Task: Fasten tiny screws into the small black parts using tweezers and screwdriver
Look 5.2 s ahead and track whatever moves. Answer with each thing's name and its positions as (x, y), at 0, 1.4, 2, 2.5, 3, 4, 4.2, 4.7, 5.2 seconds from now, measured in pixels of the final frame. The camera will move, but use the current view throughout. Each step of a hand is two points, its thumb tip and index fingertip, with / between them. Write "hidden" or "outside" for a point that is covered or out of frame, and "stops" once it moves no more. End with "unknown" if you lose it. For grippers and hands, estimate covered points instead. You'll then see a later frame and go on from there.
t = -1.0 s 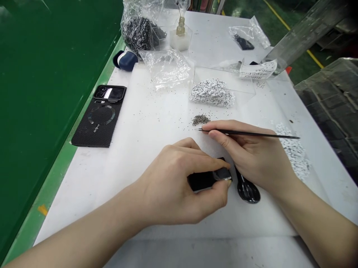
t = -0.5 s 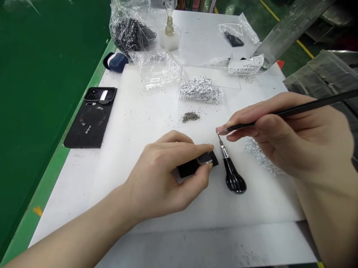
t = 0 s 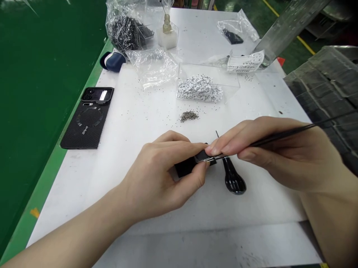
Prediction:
black tweezers: (282, 135) (275, 137) (277, 143) (273, 149) (274, 152) (232, 117) (230, 120) (232, 121) (309, 139)
small black square part: (203, 156) (203, 157) (202, 157) (202, 158) (202, 159) (205, 165) stops
left hand: (204, 165)/(210, 162) (205, 165)/(214, 162) (205, 167)/(212, 169) (204, 166)/(204, 177) (205, 166)/(204, 178) (205, 173)/(215, 170) (205, 172)/(206, 184) (206, 173)/(210, 181) (205, 173)/(223, 166)
right hand: (235, 153)/(225, 154) (232, 155)/(226, 155) (231, 160)/(226, 159) (229, 164)/(223, 163) (232, 165)/(225, 167) (197, 122)/(192, 119) (195, 124)/(189, 120) (197, 123)/(191, 121) (259, 155)/(252, 151)

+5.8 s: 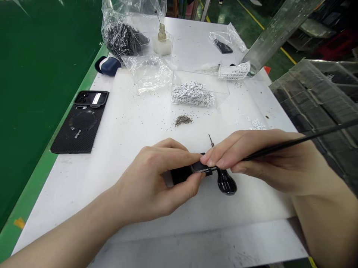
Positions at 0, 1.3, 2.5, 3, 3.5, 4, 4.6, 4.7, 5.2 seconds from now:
black tweezers: (282, 146) (266, 143) (245, 129) (248, 130) (277, 113) (277, 149) (271, 150) (273, 152) (269, 148)
small black square part: (199, 167) (198, 167) (196, 169) (197, 169) (197, 168) (194, 162) stops
left hand: (199, 174)/(211, 173) (200, 174)/(211, 172) (192, 176)/(203, 164) (195, 178)/(204, 166) (195, 178)/(204, 167) (198, 168)/(204, 162) (197, 169)/(201, 165) stops
right hand: (230, 169)/(219, 170) (230, 164)/(221, 164) (215, 148)/(207, 149) (213, 150)/(207, 149) (231, 136)/(225, 135) (226, 167)/(218, 166) (224, 169)/(215, 168) (224, 170)/(214, 169) (223, 166)/(215, 163)

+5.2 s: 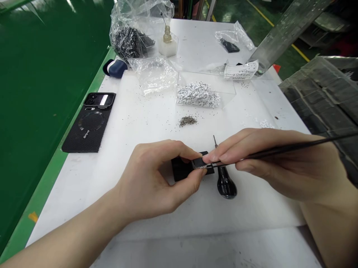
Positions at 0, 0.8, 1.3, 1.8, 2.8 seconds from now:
black tweezers: (280, 150) (279, 152) (278, 142) (281, 156) (323, 146)
left hand: (202, 171)/(207, 168) (201, 171)/(204, 166) (203, 172)/(206, 164) (200, 174)/(214, 165) (202, 171)/(211, 162)
right hand: (229, 168)/(221, 165) (227, 167)/(222, 168) (229, 163)/(222, 163) (227, 169)/(220, 171) (243, 159)/(241, 162)

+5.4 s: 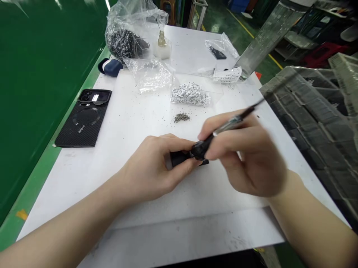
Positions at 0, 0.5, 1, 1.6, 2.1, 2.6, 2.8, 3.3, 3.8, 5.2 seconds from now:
screwdriver with black bulb handle: (229, 124) (228, 128) (224, 149) (221, 166) stops
left hand: (198, 160)/(206, 162) (197, 160)/(210, 158) (198, 162)/(205, 148) (195, 155)/(201, 156) (196, 69)/(191, 58) (198, 95)/(202, 91) (205, 155)/(209, 144) (197, 159)/(203, 143) (200, 159)/(204, 150) (206, 165)/(208, 160)
right hand: (220, 144)/(215, 165) (211, 155)/(204, 174) unknown

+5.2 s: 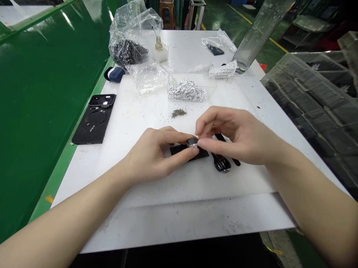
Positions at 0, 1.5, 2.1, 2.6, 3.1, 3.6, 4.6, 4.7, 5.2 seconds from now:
black tweezers: (225, 145) (208, 107) (206, 111) (210, 110) (244, 104) (235, 117) (232, 116) stops
small black square part: (192, 142) (192, 150) (192, 150) (191, 147) (185, 137) stops
left hand: (198, 152)/(202, 149) (194, 156)/(193, 161) (194, 156)/(194, 159) (193, 154)/(204, 145) (187, 145)/(196, 137) (189, 143)/(193, 146) stops
right hand: (200, 141)/(202, 136) (185, 116)/(180, 113) (184, 119)/(179, 115) (188, 117)/(181, 113) (214, 126)/(206, 119) (206, 137)/(196, 128) (207, 133)/(197, 127) stops

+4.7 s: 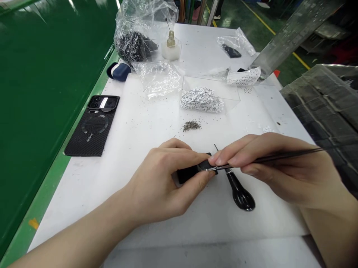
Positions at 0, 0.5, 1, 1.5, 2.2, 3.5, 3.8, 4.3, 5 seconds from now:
left hand: (212, 175)/(216, 177) (211, 174)/(214, 179) (211, 174)/(210, 181) (209, 175)/(210, 176) (210, 175)/(213, 175) (210, 174)/(210, 182) (211, 174)/(212, 180) (212, 175)/(211, 180) (209, 175)/(211, 176)

